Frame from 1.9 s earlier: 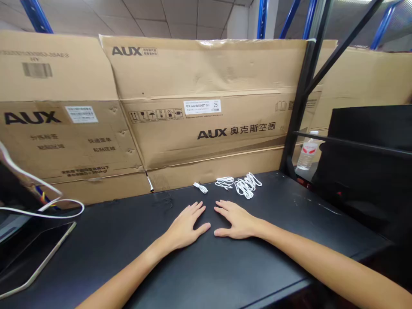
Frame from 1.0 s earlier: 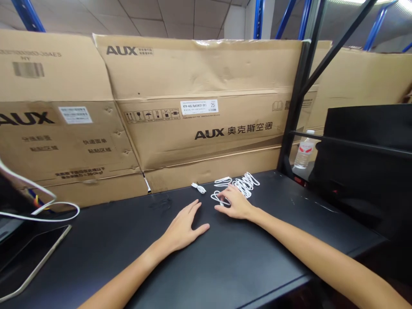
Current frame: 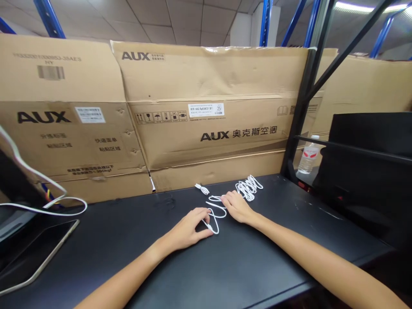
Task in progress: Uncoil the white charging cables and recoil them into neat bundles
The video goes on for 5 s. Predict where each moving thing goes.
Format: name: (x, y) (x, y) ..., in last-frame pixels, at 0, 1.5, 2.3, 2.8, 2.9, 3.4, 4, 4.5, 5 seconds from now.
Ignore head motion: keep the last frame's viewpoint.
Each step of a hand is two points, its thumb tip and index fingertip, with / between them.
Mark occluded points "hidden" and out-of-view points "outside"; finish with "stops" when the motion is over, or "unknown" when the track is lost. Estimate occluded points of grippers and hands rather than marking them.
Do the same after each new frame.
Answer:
white charging cable: (214, 213) (209, 216) (207, 212) (211, 216) (214, 218) (213, 228) (214, 232) (214, 229) (212, 225)
left hand: (212, 234)/(210, 227) (195, 233)/(199, 208) (192, 206)/(194, 205) (190, 204)/(190, 211) (194, 208)/(196, 213) (200, 215)/(205, 216) (200, 214)/(203, 219) (198, 210)/(196, 220) (198, 208)/(197, 218)
right hand: (222, 197)/(221, 204) (227, 232)/(220, 203) (225, 213)/(225, 206) (232, 194)/(232, 194) (229, 198)/(228, 196) (219, 209)/(217, 215) (218, 211)/(221, 219) (218, 209)/(222, 216) (219, 208)/(224, 218)

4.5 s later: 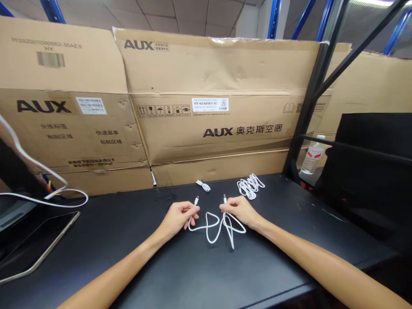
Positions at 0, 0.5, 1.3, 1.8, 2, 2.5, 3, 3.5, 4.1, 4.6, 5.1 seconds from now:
white charging cable: (216, 226) (213, 221) (223, 214) (217, 213) (220, 220) (218, 226) (217, 217) (214, 229) (223, 219) (209, 203) (208, 206)
left hand: (200, 206)/(197, 216) (199, 204)/(198, 214) (209, 226)/(206, 229) (190, 194)/(197, 195) (208, 210)/(209, 208) (219, 219)/(217, 219) (215, 212)/(207, 222) (217, 215)/(213, 221) (211, 219)/(202, 226) (165, 187)/(173, 192) (171, 186)/(178, 193)
right hand: (220, 206)/(224, 213) (221, 205)/(226, 215) (229, 194)/(226, 202) (232, 191)/(230, 201) (227, 196)/(221, 203) (221, 206)/(211, 209) (230, 192)/(226, 206) (217, 209)/(212, 212) (246, 176)/(247, 186) (246, 184)/(248, 186) (237, 216)/(233, 197)

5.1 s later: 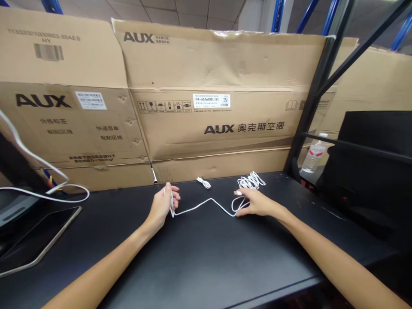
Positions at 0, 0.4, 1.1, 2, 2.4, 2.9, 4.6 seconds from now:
white charging cable: (209, 203) (209, 206) (210, 210) (207, 189) (206, 191) (205, 205) (217, 211)
left hand: (172, 182)/(178, 190) (185, 189)/(187, 197) (194, 228)/(193, 218) (174, 186)/(176, 192) (171, 187)/(173, 191) (180, 188)/(185, 190) (215, 206)/(219, 206)
right hand: (238, 213)/(233, 194) (235, 198)/(236, 201) (232, 205)/(238, 205) (256, 172)/(259, 183) (255, 171)/(257, 182) (233, 190)/(233, 194) (216, 225)/(216, 216)

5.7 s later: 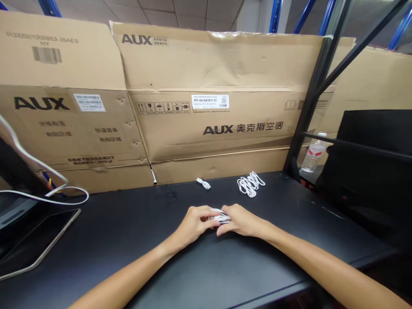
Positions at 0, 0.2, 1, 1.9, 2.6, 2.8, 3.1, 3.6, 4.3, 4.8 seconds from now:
white charging cable: (220, 215) (220, 213) (219, 204) (217, 216) (217, 201) (215, 203) (216, 202) (209, 215) (213, 213) (218, 204)
black twist tie: hidden hidden hidden (211, 208) (216, 207) (216, 210) (217, 214) (217, 222) (223, 217) (223, 206)
left hand: (220, 222)/(224, 215) (215, 216)/(220, 210) (201, 206)/(199, 199) (213, 207)/(214, 211) (217, 210)/(216, 219) (218, 211)/(217, 223) (220, 212)/(218, 214) (226, 231)/(228, 208) (225, 220)/(226, 222) (217, 211)/(217, 224)
right hand: (215, 231)/(225, 222) (220, 212)/(222, 222) (225, 203)/(225, 215) (218, 211)/(223, 222) (223, 199)/(227, 210) (220, 203)/(222, 214) (221, 201)/(221, 210) (215, 212)/(220, 226) (219, 203)/(229, 224) (226, 196)/(231, 213)

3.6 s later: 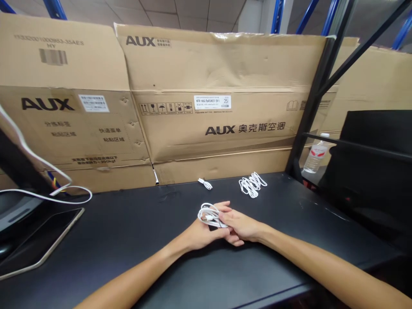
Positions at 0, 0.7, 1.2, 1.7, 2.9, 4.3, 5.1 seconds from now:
white charging cable: (212, 215) (215, 213) (220, 205) (218, 208) (222, 204) (217, 207) (224, 212)
black twist tie: (220, 222) (225, 217) (225, 206) (220, 211) (222, 208) hidden hidden
left hand: (228, 231)/(231, 208) (227, 221)/(228, 222) (219, 211)/(219, 224) (216, 214)/(216, 226) (218, 214)/(223, 217) (222, 215)/(222, 222) (221, 216)/(223, 225)
right hand: (218, 212)/(222, 226) (222, 204)/(231, 224) (228, 196)/(234, 213) (220, 216)/(224, 220) (223, 203)/(228, 216) (222, 209)/(228, 223) (222, 220)/(214, 210)

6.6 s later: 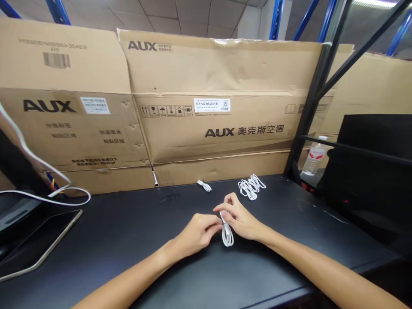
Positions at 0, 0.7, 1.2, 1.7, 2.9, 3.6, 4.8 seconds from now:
white charging cable: (227, 230) (220, 213) (218, 227) (216, 215) (208, 205) (199, 186) (199, 186)
white charging cable: (248, 190) (248, 190) (248, 190) (248, 190) (248, 190) (248, 190) (220, 211)
black twist tie: (225, 224) (222, 224) (220, 223) (218, 214) (208, 203) hidden hidden
left hand: (222, 224)/(224, 233) (216, 222)/(216, 232) (214, 218)/(217, 226) (214, 219)/(220, 214) (208, 214)/(211, 212) (208, 213)/(206, 201) (210, 220)/(212, 204)
right hand: (223, 214)/(215, 215) (218, 222)/(217, 219) (218, 228)/(226, 229) (220, 213)/(228, 223) (224, 211)/(224, 209) (225, 211)/(226, 208) (223, 206)/(221, 207)

